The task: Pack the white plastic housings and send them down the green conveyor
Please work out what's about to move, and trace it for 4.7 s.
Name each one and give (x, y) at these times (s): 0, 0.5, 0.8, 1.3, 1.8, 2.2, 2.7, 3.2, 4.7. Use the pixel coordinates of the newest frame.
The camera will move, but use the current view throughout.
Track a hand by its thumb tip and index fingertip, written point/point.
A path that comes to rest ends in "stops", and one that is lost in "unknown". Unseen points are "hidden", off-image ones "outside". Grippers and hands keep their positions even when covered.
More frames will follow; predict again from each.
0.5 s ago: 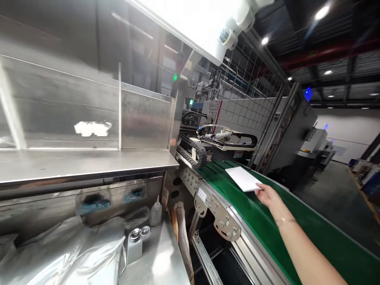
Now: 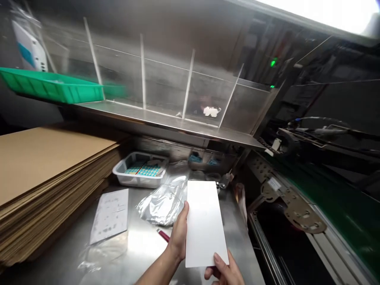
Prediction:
white plastic housing: (205, 223) (181, 222) (183, 220) (184, 221) (202, 218) (206, 235) (188, 227) (188, 225) (174, 214)
left hand: (189, 201)/(208, 208) (164, 208)/(181, 209) (166, 207)/(181, 207) (168, 208)/(180, 208) (214, 253)/(193, 210) (205, 239)/(211, 228) unknown
right hand: (210, 253)/(206, 249) (189, 277)/(188, 273) (196, 261)/(196, 263) (210, 233)/(204, 233) (209, 220)/(193, 225) (206, 232)/(205, 221) (206, 219)/(199, 223) (197, 224)/(191, 225) (211, 185)/(209, 183)

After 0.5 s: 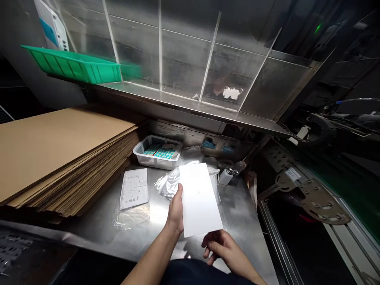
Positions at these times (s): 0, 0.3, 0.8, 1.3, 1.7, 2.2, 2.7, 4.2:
white plastic housing: (199, 199) (200, 197) (200, 198) (218, 198) (222, 211) (206, 203) (205, 202) (191, 191)
left hand: (184, 185)/(199, 188) (185, 184)/(198, 186) (186, 185)/(196, 187) (232, 226)/(210, 189) (224, 214)/(228, 206) unknown
right hand: (207, 242)/(205, 240) (213, 232)/(212, 233) (226, 211)/(219, 211) (224, 200)/(208, 203) (222, 209)/(220, 201) (223, 198)/(216, 201) (215, 202)/(209, 202) (226, 170)/(223, 168)

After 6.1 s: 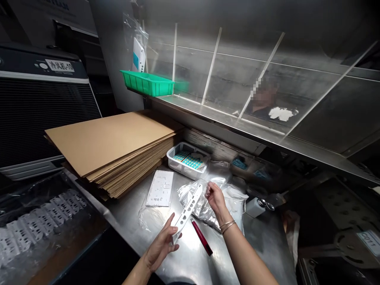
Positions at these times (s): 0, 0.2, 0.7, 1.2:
white plastic housing: (187, 212) (194, 212) (187, 211) (217, 228)
clear plastic sleeve bag: (201, 203) (203, 199) (191, 203) (214, 240)
left hand: (174, 227)/(173, 215) (179, 231)/(180, 212) (177, 213)/(187, 209) unknown
right hand: (209, 184)/(209, 189) (209, 187)/(207, 190) (193, 199)/(188, 197) (216, 233)/(215, 217)

